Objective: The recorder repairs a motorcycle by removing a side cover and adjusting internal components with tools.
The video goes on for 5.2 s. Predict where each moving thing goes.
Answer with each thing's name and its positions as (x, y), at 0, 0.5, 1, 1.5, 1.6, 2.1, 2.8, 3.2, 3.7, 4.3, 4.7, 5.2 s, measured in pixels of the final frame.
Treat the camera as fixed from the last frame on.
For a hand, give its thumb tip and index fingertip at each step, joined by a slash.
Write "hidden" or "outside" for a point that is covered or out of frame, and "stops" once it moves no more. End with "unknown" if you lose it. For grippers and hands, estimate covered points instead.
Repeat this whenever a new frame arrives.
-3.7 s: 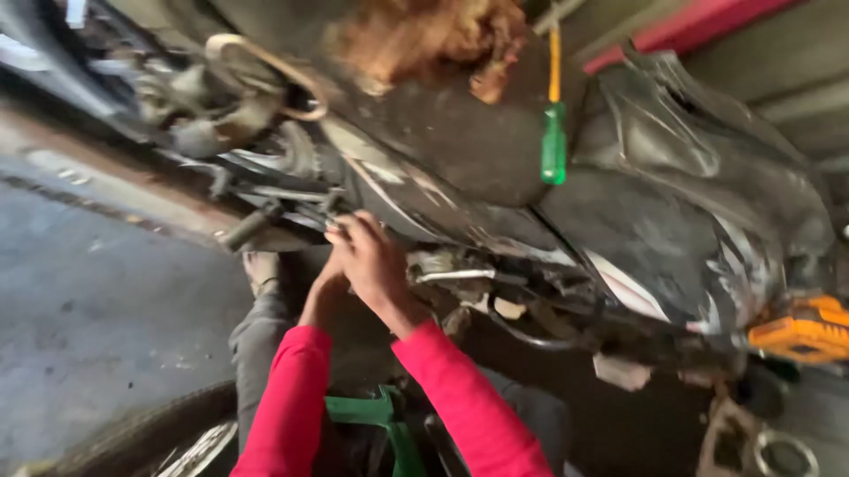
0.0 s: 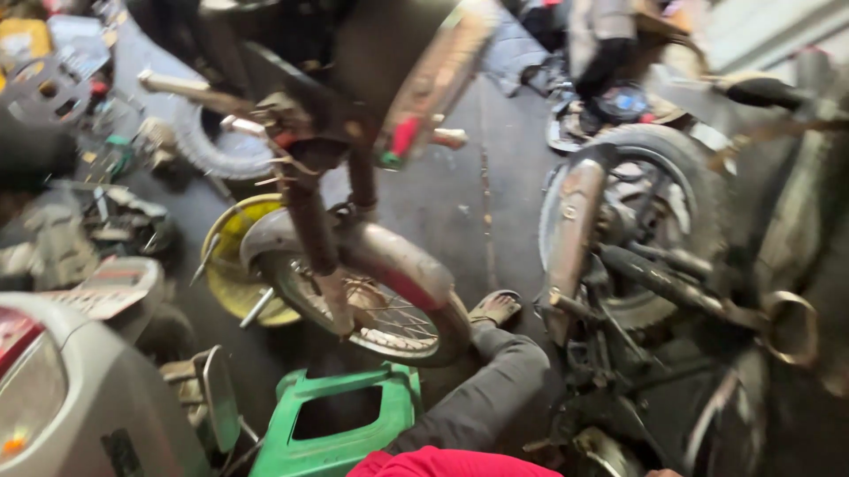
metal T-handle socket wrench: hidden hidden outside outside outside outside outside outside outside outside (672, 475) (670, 453)

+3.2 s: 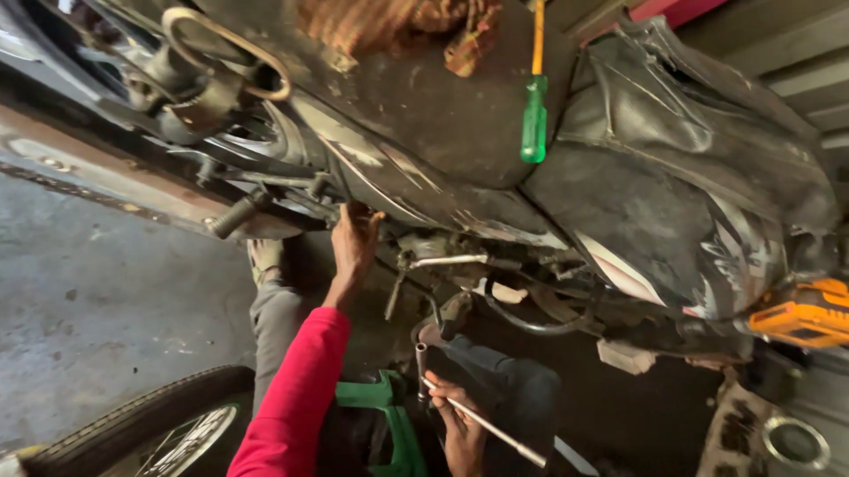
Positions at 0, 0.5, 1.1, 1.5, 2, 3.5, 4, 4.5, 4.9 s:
metal T-handle socket wrench: (471, 415) (470, 411) (447, 317) (429, 269) (418, 254) (315, 213) (336, 220) (359, 219) (361, 223)
left hand: (381, 215)/(360, 207) (375, 214)/(366, 214) (369, 207)/(367, 208) (373, 209)/(375, 212) (378, 214)/(379, 208) (361, 232)/(357, 221) (356, 220)/(361, 233) (361, 219)/(336, 213) (347, 218)/(344, 212)
right hand: (437, 395)/(432, 390) (435, 394)/(430, 388) (421, 308)/(416, 305) (406, 262)/(403, 259) (397, 245)/(396, 242) (338, 229)/(336, 217) (372, 235)/(366, 233) (375, 219)/(362, 225) (363, 253)/(365, 241)

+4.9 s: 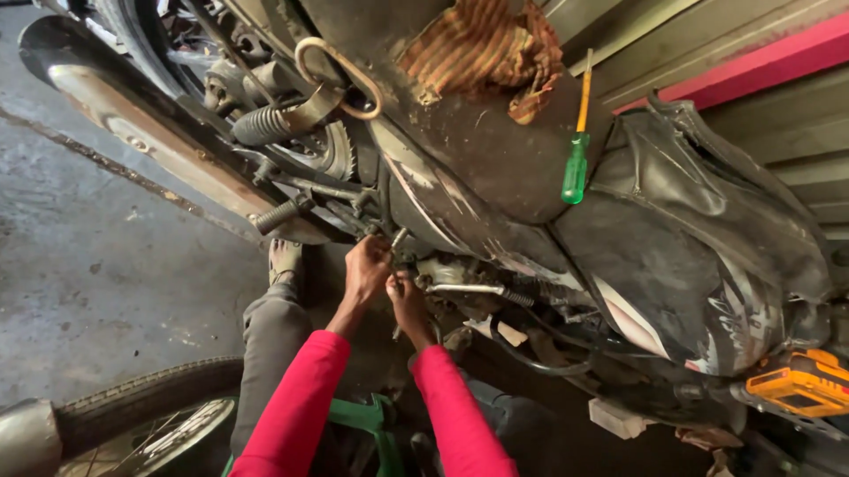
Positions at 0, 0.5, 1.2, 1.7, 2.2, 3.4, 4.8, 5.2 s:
metal T-handle socket wrench: (397, 258) (424, 283) (395, 262) (401, 254) (410, 277) (397, 261) (422, 271) (371, 243)
left hand: (387, 252)/(385, 245) (399, 269)/(394, 254) (389, 252)/(385, 256) (397, 253)/(391, 267) (399, 248)/(387, 248) (391, 246)/(379, 246) (425, 278)/(409, 260) (399, 273)/(406, 273)
right hand: (389, 287)/(394, 276) (444, 300)/(440, 295) (421, 270)/(420, 261) (388, 285)/(391, 268) (428, 304)/(430, 297) (406, 289)/(400, 280) (435, 266)/(431, 257) (382, 273)/(381, 251)

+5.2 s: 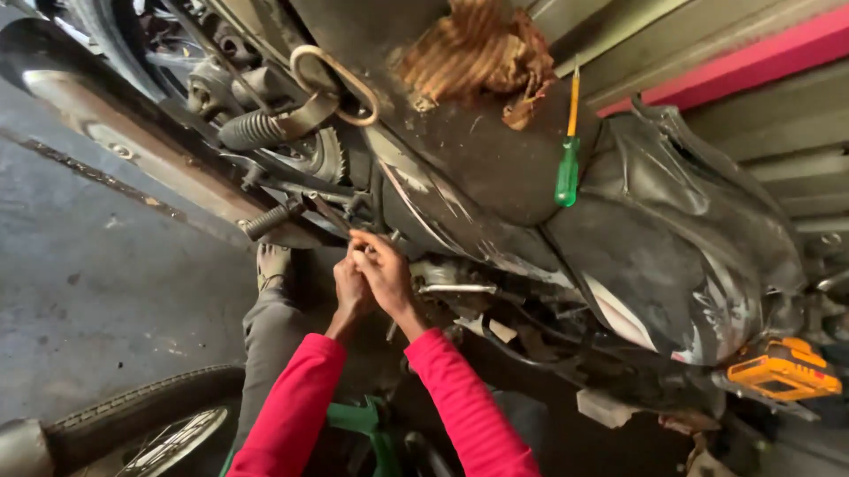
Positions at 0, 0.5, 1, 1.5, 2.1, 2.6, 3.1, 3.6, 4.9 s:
metal T-handle socket wrench: (342, 225) (357, 246) (385, 255) (416, 286) (339, 226) (386, 252) (394, 276) (399, 263) (393, 258)
left hand: (371, 256)/(378, 255) (369, 245)/(371, 262) (394, 264)/(381, 269) (391, 252)/(376, 255) (343, 254)/(360, 249) (389, 261)/(380, 266) (388, 263)/(377, 264) (387, 272)/(381, 260) (391, 262)/(376, 271)
right hand: (353, 254)/(352, 233) (388, 288)/(379, 278) (375, 284)/(380, 267) (440, 304)/(440, 301) (340, 260)/(346, 237) (389, 285)/(391, 261) (400, 296)/(405, 292) (399, 274)/(400, 258) (385, 273)/(381, 271)

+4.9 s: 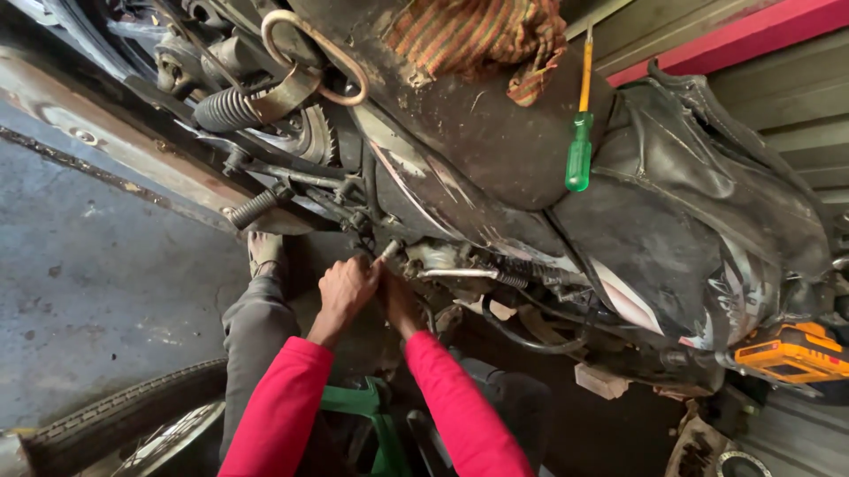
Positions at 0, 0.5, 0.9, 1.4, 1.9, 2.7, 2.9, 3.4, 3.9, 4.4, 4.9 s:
metal T-handle socket wrench: (383, 257) (391, 362) (392, 370) (385, 379) (383, 392) (392, 388) (395, 390) (401, 388) (404, 388) (409, 384) (411, 381)
left hand: (381, 263)/(366, 272) (394, 245)/(385, 236) (391, 245)/(386, 238) (368, 235)/(378, 239) (369, 233)/(396, 236) (383, 239)/(391, 242) (381, 238)/(397, 245) (388, 239)/(401, 243) (389, 240)/(403, 240) (408, 243)/(401, 241) (407, 242)/(406, 244)
right hand: (376, 273)/(372, 271) (382, 370)/(379, 366) (384, 378)/(380, 369) (389, 387)/(379, 378) (380, 397)/(377, 390) (386, 397)/(389, 388) (389, 394)/(389, 387) (395, 392)/(398, 389) (399, 395)/(401, 388) (403, 389)/(408, 385) (404, 386)/(409, 381)

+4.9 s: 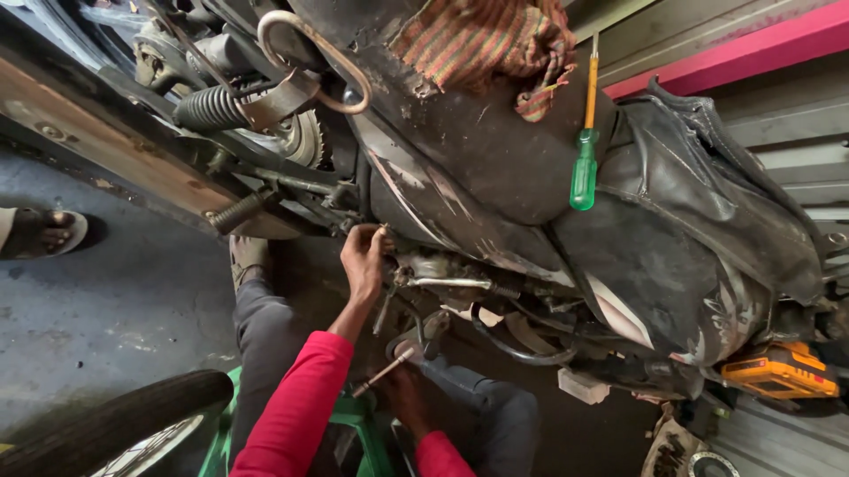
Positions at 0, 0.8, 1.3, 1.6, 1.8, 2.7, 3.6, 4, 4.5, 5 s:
metal T-handle socket wrench: (383, 372) (382, 374) (386, 369) (392, 323) (388, 290) (385, 296) (388, 296) (397, 299) (433, 327) (419, 381)
small metal bolt: hidden hidden hidden hidden hidden hidden (385, 227) (367, 246) (378, 323) (405, 343)
left hand: (381, 229)/(380, 231) (380, 230)/(375, 226) (373, 224)/(373, 230) (374, 224)/(377, 232) (372, 230)/(373, 230) (383, 226)/(378, 225) (383, 228)/(376, 228) (371, 253)/(370, 248) (369, 318)/(372, 317) (399, 351)/(400, 350)
right hand: (377, 378)/(381, 372) (380, 377)/(382, 373) (384, 372)/(384, 368) (393, 332)/(395, 327) (400, 305)/(394, 296) (403, 309)/(393, 294) (404, 312)/(400, 297) (404, 313)/(402, 298) (412, 341)/(418, 332) (415, 368)/(418, 357)

